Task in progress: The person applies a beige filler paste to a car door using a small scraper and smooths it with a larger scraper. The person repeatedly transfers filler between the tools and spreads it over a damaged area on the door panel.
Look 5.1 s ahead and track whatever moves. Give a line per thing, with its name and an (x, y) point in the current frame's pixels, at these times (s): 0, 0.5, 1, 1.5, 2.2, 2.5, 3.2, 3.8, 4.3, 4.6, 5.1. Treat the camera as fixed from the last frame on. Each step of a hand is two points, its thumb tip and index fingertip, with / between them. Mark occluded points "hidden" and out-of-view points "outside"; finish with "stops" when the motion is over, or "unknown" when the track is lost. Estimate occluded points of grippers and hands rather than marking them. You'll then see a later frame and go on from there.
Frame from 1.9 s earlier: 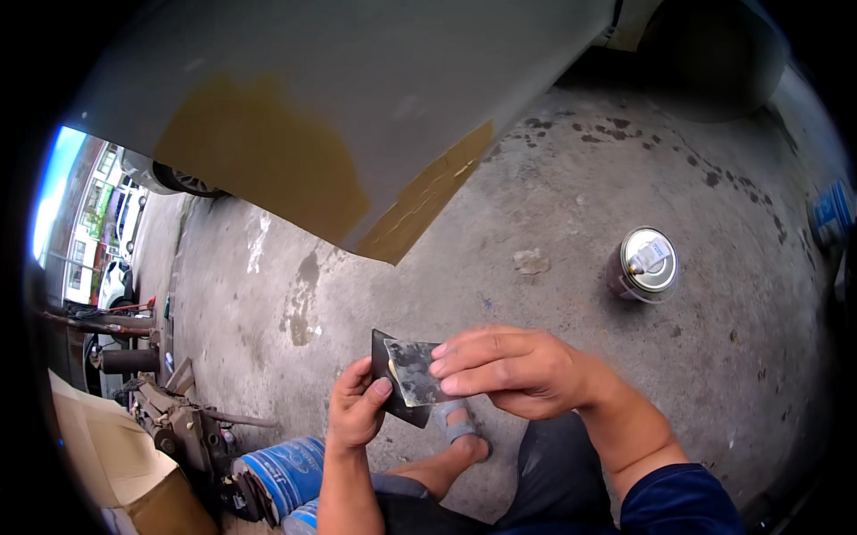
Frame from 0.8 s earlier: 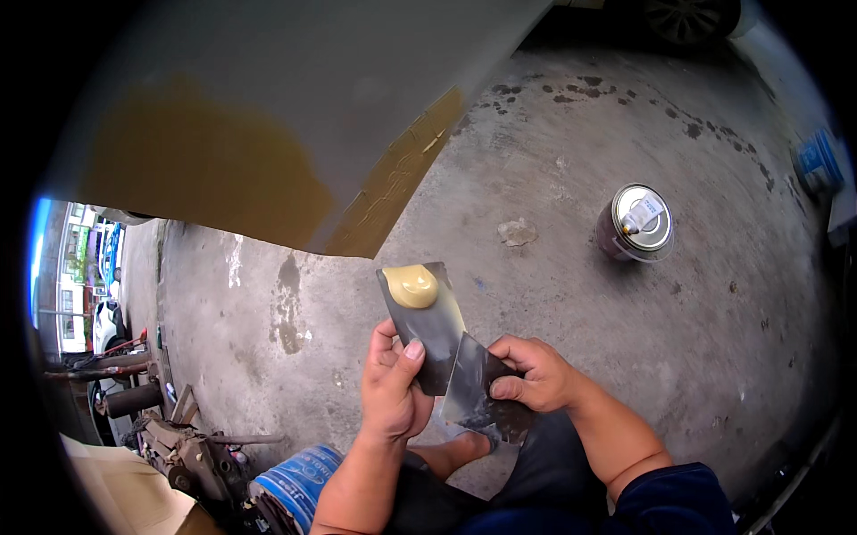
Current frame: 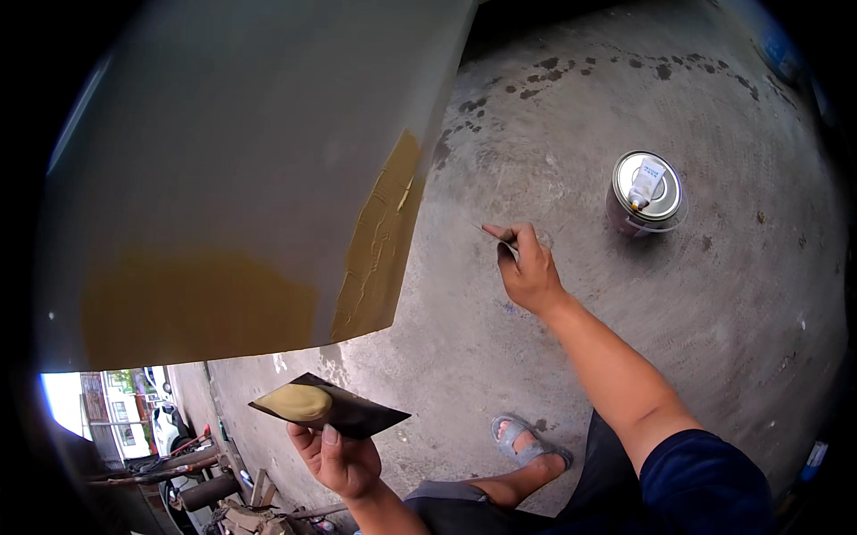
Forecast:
large dark metal scraper: (329, 405) (277, 414) (276, 418) (281, 417) (280, 417) (282, 416) (280, 415) (278, 421) (280, 439) (289, 454) (388, 434)
small mottled metal scraper: (503, 243) (419, 138) (411, 155) (403, 183) (386, 229) (381, 244) (373, 291) (371, 329) (370, 360) (391, 401) (438, 444)
left hand: (328, 437)/(294, 408) (276, 434)/(243, 394) (274, 425)/(235, 371) (275, 424)/(246, 380) (280, 420)/(254, 381) (282, 423)/(265, 397) (269, 429)/(261, 395) (267, 427)/(259, 399) (279, 444)/(266, 423) (289, 461)/(274, 439) (393, 458)/(371, 436)
right hand: (507, 249)/(499, 229) (419, 152)/(406, 130) (415, 168)/(399, 146) (413, 194)/(391, 173) (396, 244)/(376, 220) (392, 261)/(370, 236) (383, 314)/(362, 284) (379, 351)/(358, 324) (380, 382)/(360, 354) (408, 419)/(382, 392) (443, 459)/(404, 438)

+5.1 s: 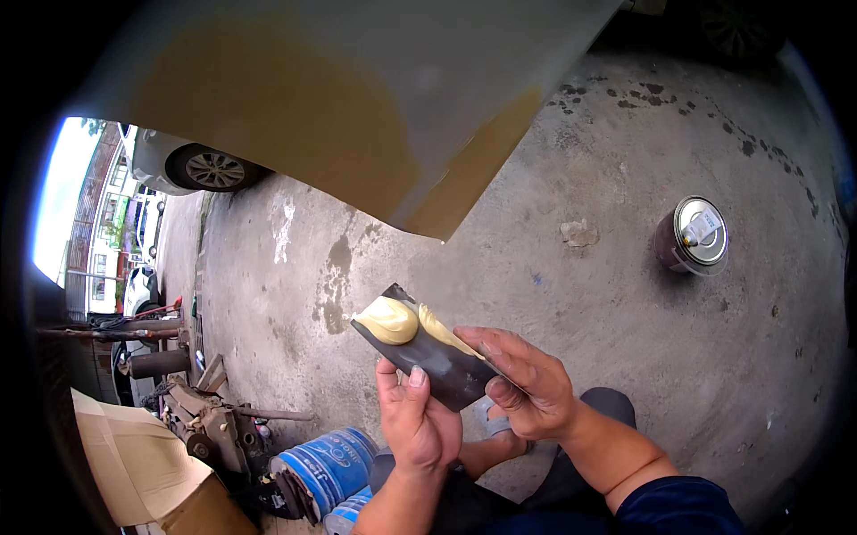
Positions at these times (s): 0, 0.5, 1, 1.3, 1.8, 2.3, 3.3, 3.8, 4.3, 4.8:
large dark metal scraper: (423, 346) (375, 375) (349, 328) (360, 292) (359, 299) (351, 314) (352, 319) (373, 291) (358, 303) (363, 327)
small mottled metal scraper: (493, 366) (577, 299) (537, 135) (505, 125) (439, 211) (427, 287) (536, 111) (474, 175) (422, 271) (466, 318)
left hand: (419, 374)/(401, 344) (358, 401)/(342, 358) (331, 328)/(342, 306) (348, 290)/(357, 269) (338, 281)/(360, 277) (336, 310)/(349, 289) (346, 323)/(353, 298) (358, 284)/(370, 271) (340, 294)/(357, 278) (345, 345)/(338, 310)
right hand: (480, 387)/(472, 348) (584, 304)/(580, 266) (526, 158)/(530, 123) (497, 152)/(497, 113) (426, 253)/(427, 203) (416, 327)/(416, 280) (525, 134)/(538, 99) (461, 212)/(474, 163) (410, 309)/(423, 257) (471, 359)/(459, 323)

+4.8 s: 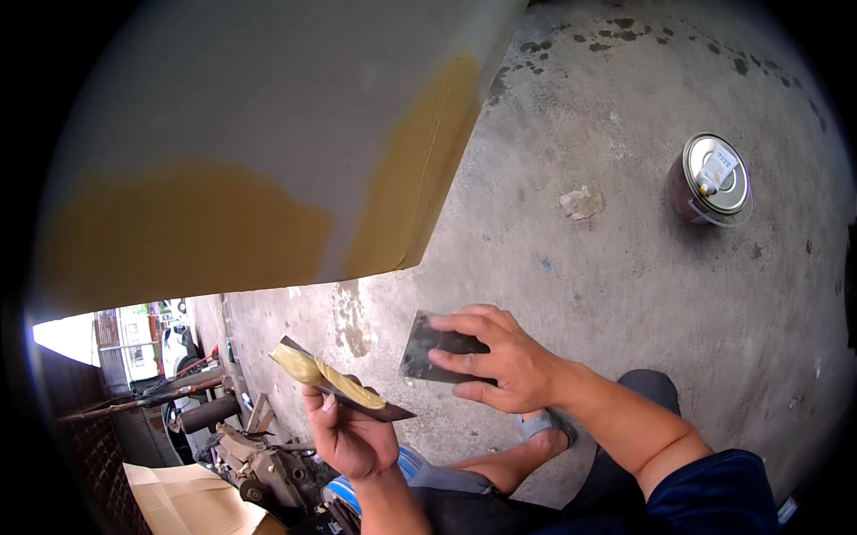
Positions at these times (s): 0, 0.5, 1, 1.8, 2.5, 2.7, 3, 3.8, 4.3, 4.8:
large dark metal scraper: (340, 380) (336, 393) (348, 381) (339, 381) (351, 359) (350, 359) (347, 366) (345, 374) (471, 400) (468, 426)
small mottled metal scraper: (446, 349) (382, 260) (441, 264) (486, 67) (435, 190) (424, 224) (413, 290) (537, 334) (532, 394) (509, 443)
left hand: (327, 402)/(311, 369) (330, 409)/(319, 380) (338, 400)/(329, 369) (331, 380)/(330, 360) (337, 353)/(344, 341) (333, 356)/(342, 341) (334, 366)/(338, 344) (357, 411)/(303, 374) (473, 452)/(459, 427) (460, 426)/(465, 381)
right hand: (462, 391)/(436, 359) (400, 294)/(368, 275) (451, 297)/(431, 271) (479, 94)/(485, 54) (428, 235)/(432, 178) (418, 273)/(425, 209) (412, 336)/(410, 278) (563, 351)/(536, 325) (545, 406)/(533, 351) (584, 443)/(505, 491)

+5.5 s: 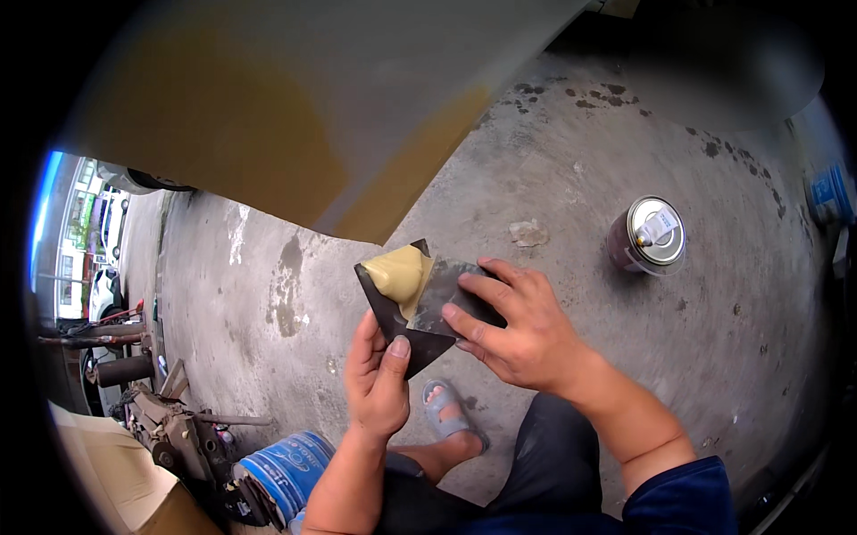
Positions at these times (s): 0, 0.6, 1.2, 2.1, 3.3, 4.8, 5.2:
large dark metal scraper: (402, 305) (342, 319) (360, 309) (362, 308) (333, 327) (321, 336) (323, 335)
small mottled metal scraper: (455, 298) (461, 149) (479, 136) (483, 191) (438, 167) (424, 239) (410, 219)
left hand: (395, 346)/(379, 302) (332, 352)/(310, 308) (347, 343)/(331, 291) (354, 339)/(331, 295) (322, 362)/(302, 317) (312, 370)/(288, 321) (314, 368)/(288, 321)
right hand: (471, 345)/(453, 315) (455, 182)/(458, 142) (471, 166)/(472, 129) (493, 212)/(474, 173) (422, 198)/(438, 159) (434, 271)/(417, 258) (423, 250)/(402, 247)

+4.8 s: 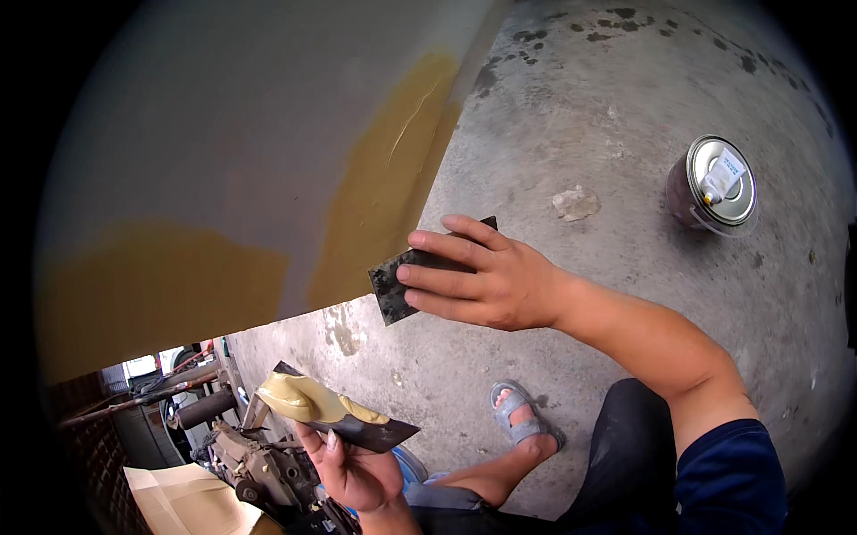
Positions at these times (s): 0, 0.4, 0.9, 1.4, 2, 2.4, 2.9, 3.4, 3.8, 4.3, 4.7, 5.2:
large dark metal scraper: (336, 408) (339, 405) (342, 395) (349, 394) (359, 394) (365, 390) (355, 404) (353, 408) (351, 397) (345, 410) (343, 413) (343, 421)
small mottled metal scraper: (428, 272) (404, 252) (422, 189) (456, 121) (524, 102) (483, 265) (453, 138) (407, 288) (451, 359) (469, 82) (413, 227) (394, 354)
right hand: (450, 307)/(425, 299) (430, 285)/(401, 291) (449, 222)/(425, 225) (481, 141)/(457, 146) (539, 138)/(520, 101) (494, 304)/(483, 267) (445, 170)/(452, 128) (411, 329)/(404, 284) (466, 394)/(444, 371) (455, 105)/(472, 72) (399, 265)/(412, 215) (395, 397)/(388, 348)

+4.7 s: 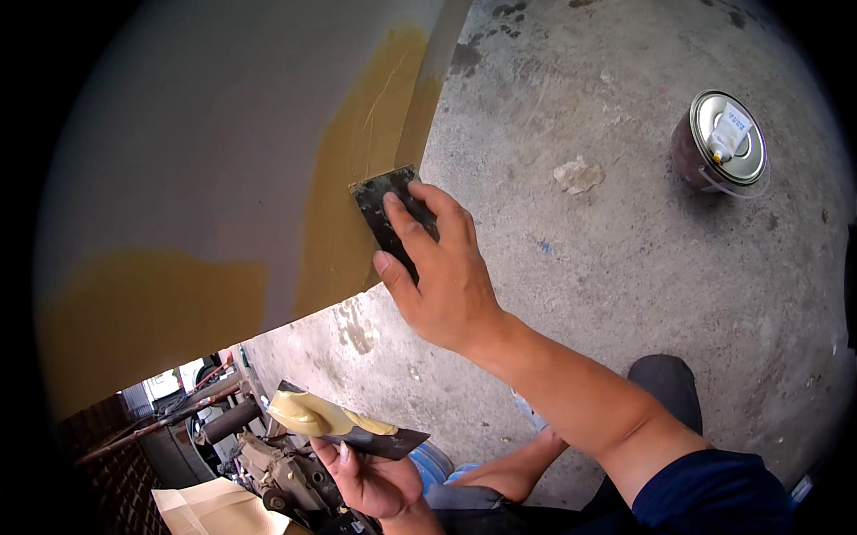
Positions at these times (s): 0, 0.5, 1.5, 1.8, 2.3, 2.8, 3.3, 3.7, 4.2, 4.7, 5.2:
large dark metal scraper: (347, 420) (348, 428) (358, 417) (363, 420) (413, 474) (418, 416) (412, 404) (377, 368) (336, 402) (326, 397) (326, 392)
small mottled metal scraper: (396, 218) (392, 355) (424, 345) (497, 377) (513, 451) outside (522, 360) (490, 321) (420, 252) (401, 254) (411, 218)
left hand: (345, 457)/(312, 415) (346, 461)/(313, 418) (357, 450)/(324, 409) (366, 457)/(325, 419) (455, 513)/(404, 495) (433, 464)/(426, 423) (411, 439)/(384, 384) (395, 420)/(354, 384) (345, 417)/(310, 374) (333, 410)/(304, 376) (336, 408)/(297, 366)
right hand: (386, 260)/(394, 205) (398, 401)/(385, 350) (435, 381)/(414, 339) (520, 407)/(490, 371) (534, 453)/(513, 411) (545, 530)/outside (544, 410)/(514, 374) (521, 356)/(499, 329) (430, 284)/(416, 267) (411, 282)/(393, 270) (418, 247)/(400, 229)

